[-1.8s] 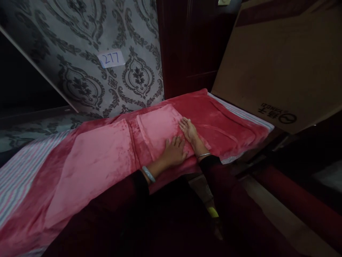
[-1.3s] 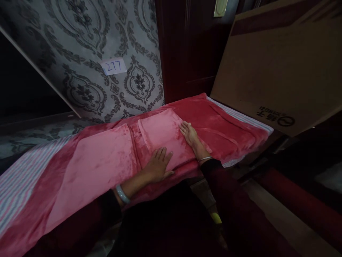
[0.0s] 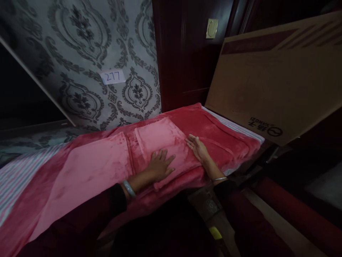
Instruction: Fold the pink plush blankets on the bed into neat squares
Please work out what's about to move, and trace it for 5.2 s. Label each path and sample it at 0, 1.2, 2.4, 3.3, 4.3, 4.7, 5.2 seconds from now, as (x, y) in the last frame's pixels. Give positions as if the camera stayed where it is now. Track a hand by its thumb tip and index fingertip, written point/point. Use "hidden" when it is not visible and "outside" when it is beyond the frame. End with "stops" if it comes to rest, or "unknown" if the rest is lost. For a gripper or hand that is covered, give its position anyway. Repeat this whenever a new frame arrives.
left hand: (173, 169)/(173, 157) (160, 156)/(153, 145) (153, 135)/(149, 129) (151, 132)/(143, 130) (150, 132)/(143, 130) (152, 131)/(145, 127) (173, 144)/(168, 135)
right hand: (196, 135)/(189, 136) (180, 128)/(176, 128) (165, 119)/(163, 118) (160, 127)/(162, 124) (161, 128)/(163, 124) (163, 125)/(164, 122) (174, 131)/(171, 128)

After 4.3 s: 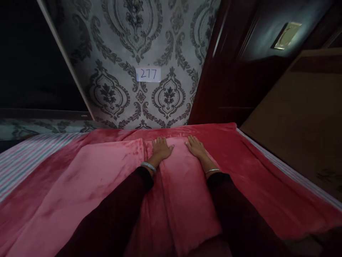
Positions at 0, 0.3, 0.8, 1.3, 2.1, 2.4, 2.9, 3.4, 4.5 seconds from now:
left hand: (173, 145)/(164, 138) (177, 144)/(169, 137) (202, 172)/(195, 156) (184, 171)/(174, 155) (200, 233)/(201, 203) (159, 222)/(167, 203) outside/(146, 221) (139, 250)/(151, 220) (142, 240)/(155, 222)
right hand: (186, 142)/(188, 137) (192, 141)/(192, 136) (207, 154)/(200, 147) (212, 150)/(203, 145) (222, 174)/(209, 167) (208, 188)/(200, 178) (192, 243)/(182, 221) (189, 246)/(181, 221) (186, 248)/(181, 223)

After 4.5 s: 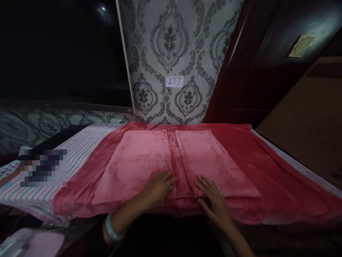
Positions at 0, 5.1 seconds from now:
left hand: (170, 184)/(177, 179) (140, 162)/(140, 158)
right hand: (198, 197)/(195, 182) (195, 136)/(193, 130)

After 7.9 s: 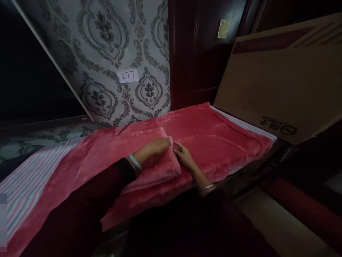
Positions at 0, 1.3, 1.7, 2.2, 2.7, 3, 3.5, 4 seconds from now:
pink plush blanket: (127, 151) (121, 160) (120, 160) (119, 160) (121, 159) stops
left hand: (168, 146)/(170, 147) (156, 142)/(160, 140) (156, 140)/(158, 139) (156, 140)/(158, 139) (159, 142)/(162, 142) (158, 145)/(164, 142) (167, 148)/(167, 136) (165, 153)/(168, 146)
right hand: (174, 151)/(172, 142) (161, 142)/(158, 139) (162, 143)/(157, 141) (156, 147)/(152, 144) (165, 152)/(162, 156) (175, 156)/(168, 157) (172, 171)/(176, 176) (170, 144)/(167, 152)

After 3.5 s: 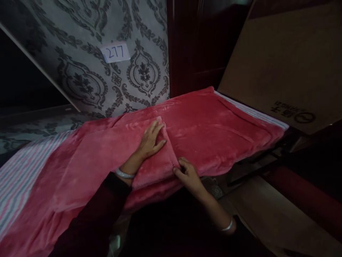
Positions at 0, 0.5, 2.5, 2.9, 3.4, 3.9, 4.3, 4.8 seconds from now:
pink plush blanket: (113, 156) (114, 157) (122, 166) (119, 169) (119, 164) (115, 156) (121, 159) (122, 162)
left hand: (166, 141)/(165, 128) (163, 148)/(167, 139) (70, 197)/(75, 197) (67, 201)/(70, 200) (69, 166)/(72, 170) (59, 170)/(66, 163) (67, 191)/(73, 186) (82, 207)/(70, 188)
right hand: (172, 167)/(175, 173) (169, 138)/(166, 146) (164, 157)/(166, 156) (164, 162)/(167, 158) (157, 148)/(157, 143) (157, 134)/(158, 126) (175, 150)/(176, 144) (171, 168)/(171, 150)

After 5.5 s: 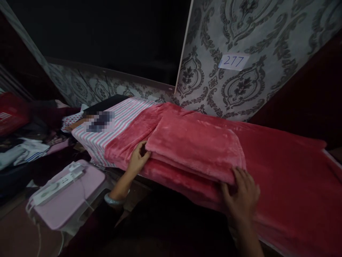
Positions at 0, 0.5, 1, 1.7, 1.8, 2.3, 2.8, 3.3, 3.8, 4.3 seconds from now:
pink plush blanket: (196, 143) (199, 145) (191, 146) (185, 147) (185, 148) (183, 146) (181, 145) (186, 145) (186, 145) (191, 144)
left hand: (152, 151)/(150, 143) (151, 150)/(153, 145) (154, 151)/(156, 147) (152, 150)/(149, 158) (152, 150)/(149, 158) (156, 153)/(157, 158) (152, 151)/(152, 161) (155, 150)/(153, 163) (151, 152)/(152, 156) (169, 162)/(176, 154)
right hand: (224, 181)/(231, 167) (170, 156)/(162, 145) (179, 129)/(173, 127) (170, 122)/(168, 120) (170, 121)/(168, 119) (166, 116)/(170, 120) (167, 118)/(171, 121) stops

